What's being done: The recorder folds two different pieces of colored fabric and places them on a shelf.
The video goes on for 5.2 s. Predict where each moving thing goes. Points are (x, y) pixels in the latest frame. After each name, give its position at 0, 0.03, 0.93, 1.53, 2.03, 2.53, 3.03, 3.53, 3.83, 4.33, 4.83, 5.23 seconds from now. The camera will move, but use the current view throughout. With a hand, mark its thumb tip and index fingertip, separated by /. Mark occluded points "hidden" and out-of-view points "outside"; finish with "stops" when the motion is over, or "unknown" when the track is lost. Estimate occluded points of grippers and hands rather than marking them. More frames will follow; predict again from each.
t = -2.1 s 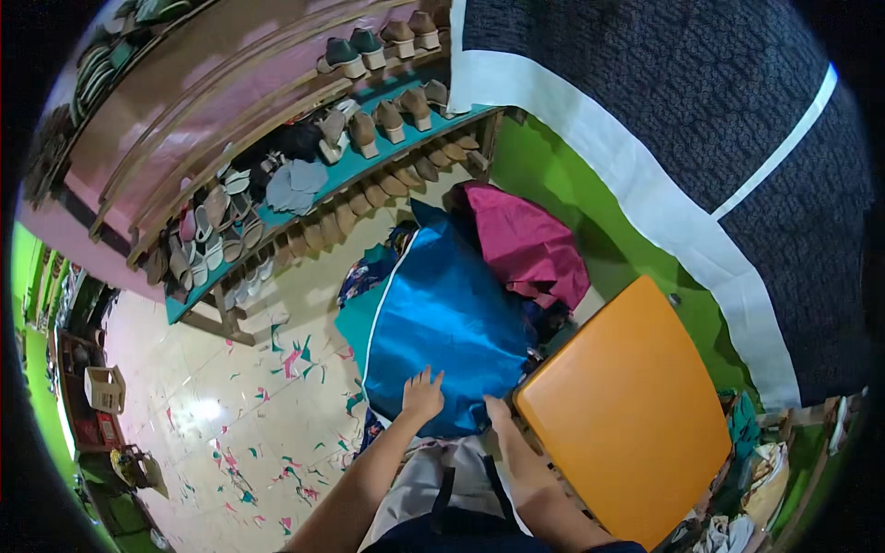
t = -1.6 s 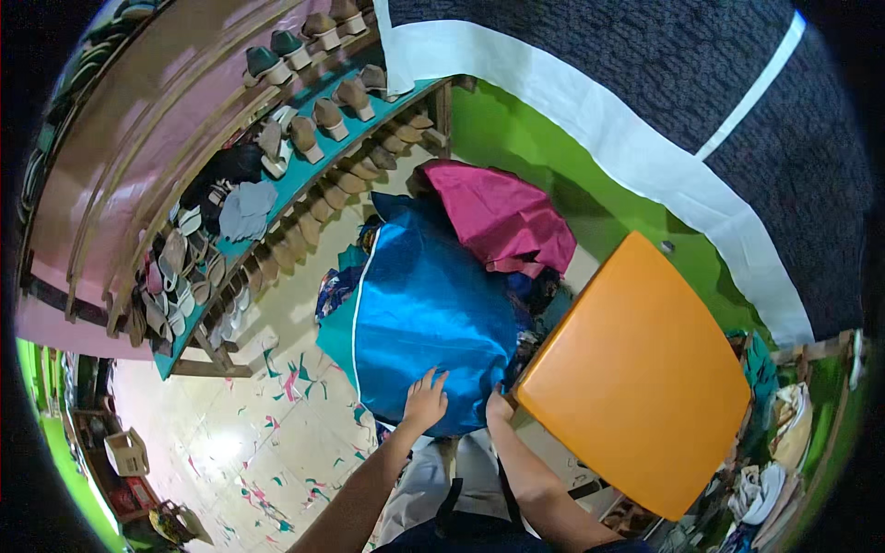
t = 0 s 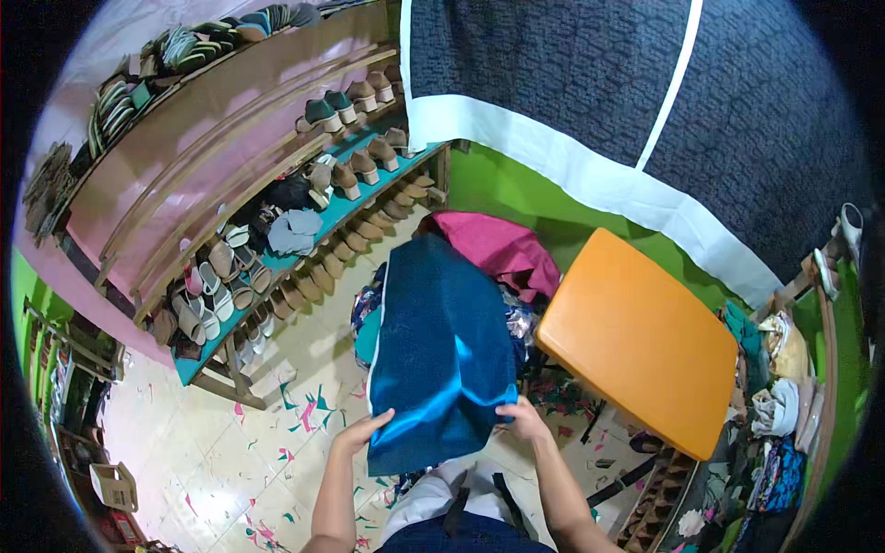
shiny blue satin fabric: (440, 357) (438, 360) (544, 453) (651, 516) (647, 506) (639, 459) (681, 395) (687, 344) (677, 336) (652, 365) (656, 354) (661, 351)
left hand: (396, 422)/(401, 419) (395, 419)/(397, 416) (546, 524)/(538, 518) (648, 551)/(636, 548) (636, 483)/(634, 478) (657, 399)/(653, 401) (671, 348)/(667, 307) (688, 245)/(675, 215) (668, 223)/(647, 208) (626, 320)/(611, 302) (620, 330)/(611, 329) (665, 346)/(664, 327)
right hand: (495, 401)/(484, 399) (498, 406)/(486, 404) (629, 499)/(623, 488) (715, 527)/(716, 521) (753, 494)/(754, 492) (703, 464)/(702, 456) (758, 388)/(762, 383) (758, 315)/(764, 307) (749, 287)/(756, 280) (696, 365)/(708, 355) (705, 360)/(707, 362) (668, 349)/(674, 334)

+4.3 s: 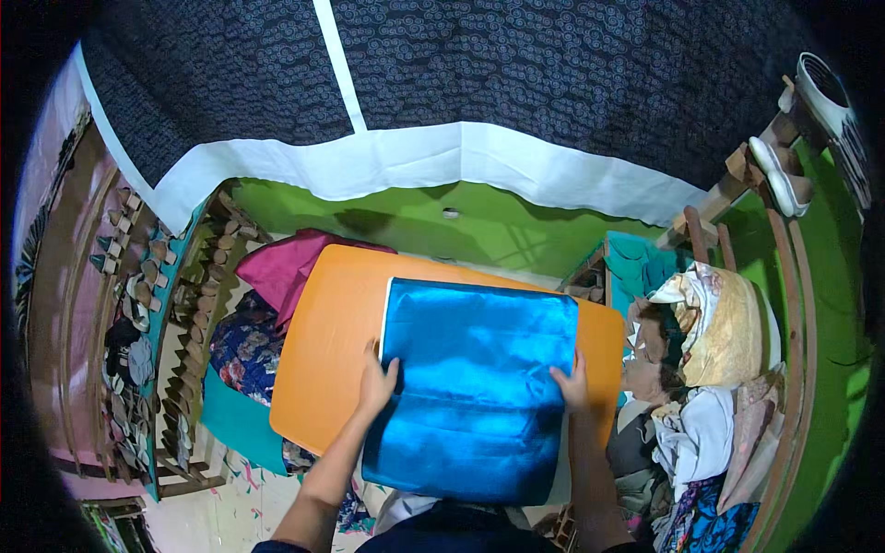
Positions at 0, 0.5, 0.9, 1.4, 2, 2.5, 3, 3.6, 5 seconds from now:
shiny blue satin fabric: (473, 387) (473, 374) (476, 369) (475, 363) (468, 363) (479, 383) (503, 390) (498, 397) (448, 383)
left hand: (391, 360)/(365, 340) (379, 381)/(372, 379) (463, 377)/(455, 350) (446, 308)/(440, 281) (388, 340)/(372, 325) (377, 457)/(370, 451) (422, 465)/(429, 458) (436, 460)/(432, 455) (351, 448)/(345, 446)
right hand: (549, 368)/(572, 342) (561, 358)/(570, 355) (476, 376)/(482, 350) (505, 306)/(511, 283) (576, 333)/(588, 322) (556, 472)/(566, 466) (611, 432)/(615, 426) (605, 427)/(608, 420) (531, 448)/(532, 438)

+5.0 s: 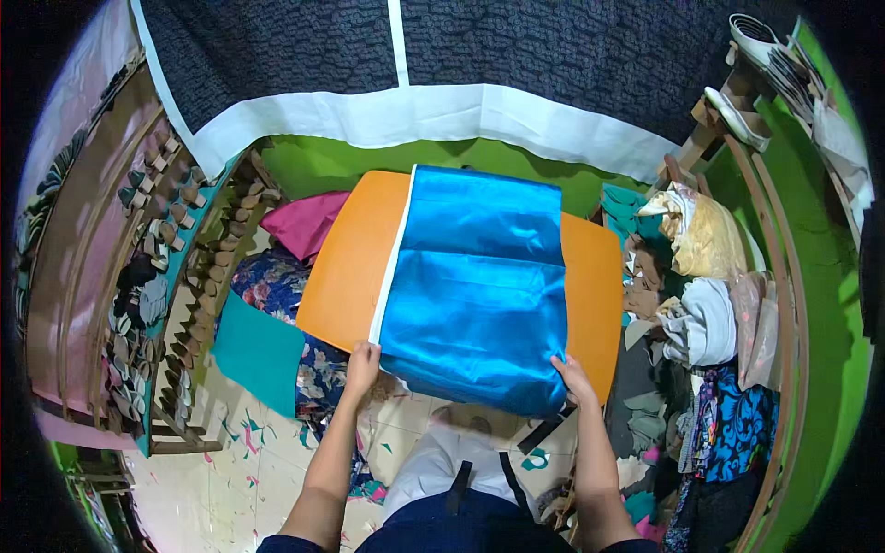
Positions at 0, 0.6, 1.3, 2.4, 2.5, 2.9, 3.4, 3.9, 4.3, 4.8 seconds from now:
shiny blue satin fabric: (477, 283) (471, 278) (482, 280) (468, 270) (466, 280) (454, 325) (457, 380) (477, 355) (484, 291) (483, 283)
left hand: (380, 349)/(373, 350) (444, 347)/(439, 321) (424, 237)/(407, 218) (379, 247)/(363, 228) (375, 251)/(365, 226) (359, 293)/(365, 269) (337, 318)/(349, 308) (367, 253)/(369, 250) (410, 190)/(407, 190) (431, 183)/(425, 176)
right hand: (551, 356)/(550, 350) (482, 344)/(492, 321) (549, 243)/(569, 230) (574, 266)/(580, 259) (577, 269)/(580, 262) (559, 337)/(569, 305) (581, 382)/(581, 373) (618, 297)/(616, 292) (580, 227)/(584, 226) (561, 216)/(569, 212)

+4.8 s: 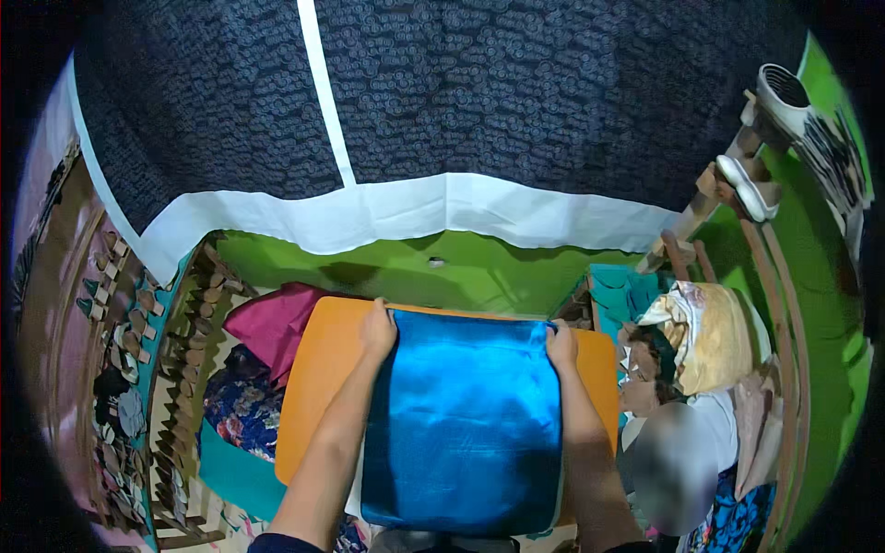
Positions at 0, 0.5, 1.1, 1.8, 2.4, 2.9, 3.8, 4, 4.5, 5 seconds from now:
shiny blue satin fabric: (466, 419) (462, 415) (459, 405) (468, 379) (462, 395) (467, 397) (465, 394) (464, 396) (496, 399) (488, 413)
left hand: (394, 308)/(386, 299) (437, 348)/(433, 321) (406, 303)/(407, 292) (397, 397)/(408, 382) (410, 453)/(419, 424) (433, 345)/(424, 339) (449, 343)/(452, 321) (444, 346)/(447, 324) (432, 401)/(420, 375) (401, 441)/(432, 436)
right hand: (547, 326)/(556, 317) (489, 352)/(497, 328) (523, 314)/(528, 303) (520, 409)/(507, 388) (492, 458)/(492, 431) (513, 348)/(513, 346) (491, 346)/(495, 325) (488, 346)/(489, 324) (469, 414)/(469, 391) (539, 469)/(520, 453)

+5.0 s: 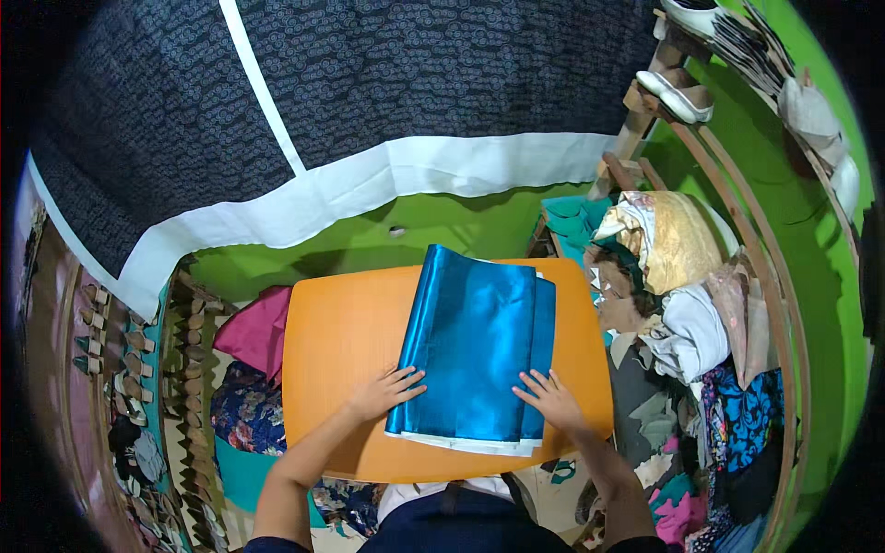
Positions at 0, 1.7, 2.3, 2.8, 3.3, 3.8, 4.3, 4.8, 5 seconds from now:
shiny blue satin fabric: (474, 353) (468, 349) (470, 335) (471, 344) (475, 348) (460, 341) (457, 342) (452, 343) (457, 338)
left hand: (398, 399)/(426, 386) (405, 409)/(418, 379) (411, 389)/(412, 377) (406, 362)/(401, 368) (402, 353)/(402, 359) (390, 350)/(393, 361) (388, 327)/(383, 334) (385, 321)/(377, 334) (388, 314)/(377, 322)
right hand: (538, 399)/(515, 386) (541, 384)/(541, 375) (551, 362)/(547, 356) (530, 356)/(531, 352) (534, 348)/(535, 338) (516, 323)/(519, 318) (516, 318)/(514, 316) (510, 315)/(521, 301) (490, 314)/(504, 290)

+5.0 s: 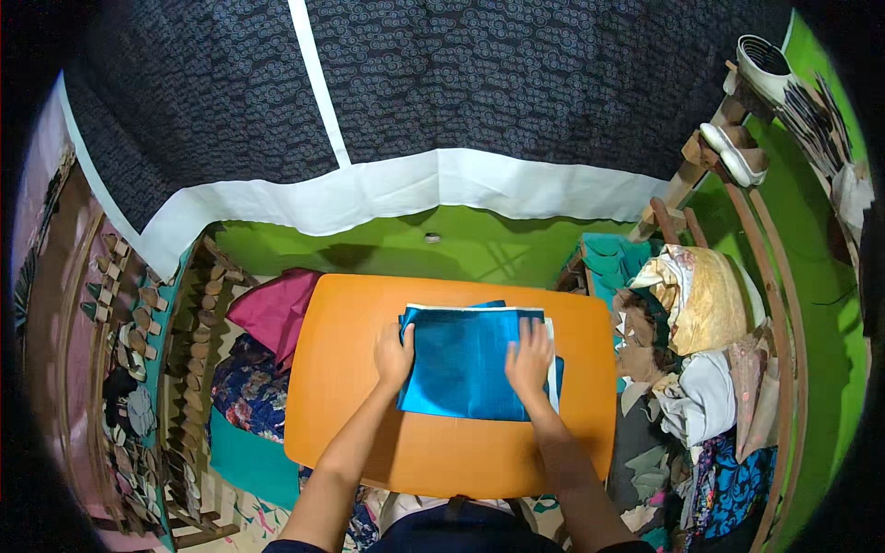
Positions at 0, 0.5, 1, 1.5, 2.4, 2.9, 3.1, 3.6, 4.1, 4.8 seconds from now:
shiny blue satin fabric: (476, 362) (482, 365) (473, 366) (477, 366) (483, 376) (483, 376) (480, 383) (535, 317) (475, 398) (470, 397)
left hand: (411, 326)/(398, 332) (426, 334)/(414, 318) (431, 355)/(430, 333) (431, 361)/(426, 340) (440, 381)/(424, 367) (442, 377)/(419, 358) (441, 376)/(424, 365) (422, 333)/(427, 317) (400, 405)/(425, 391) (404, 406)/(415, 394)
right hand: (513, 344)/(531, 322) (481, 355)/(489, 332) (516, 353)/(522, 334) (477, 397)/(482, 373) (509, 404)/(534, 386) (523, 382)/(528, 378) (516, 390)/(516, 382) (549, 348)/(544, 328) (523, 414)/(501, 403) (521, 414)/(502, 399)

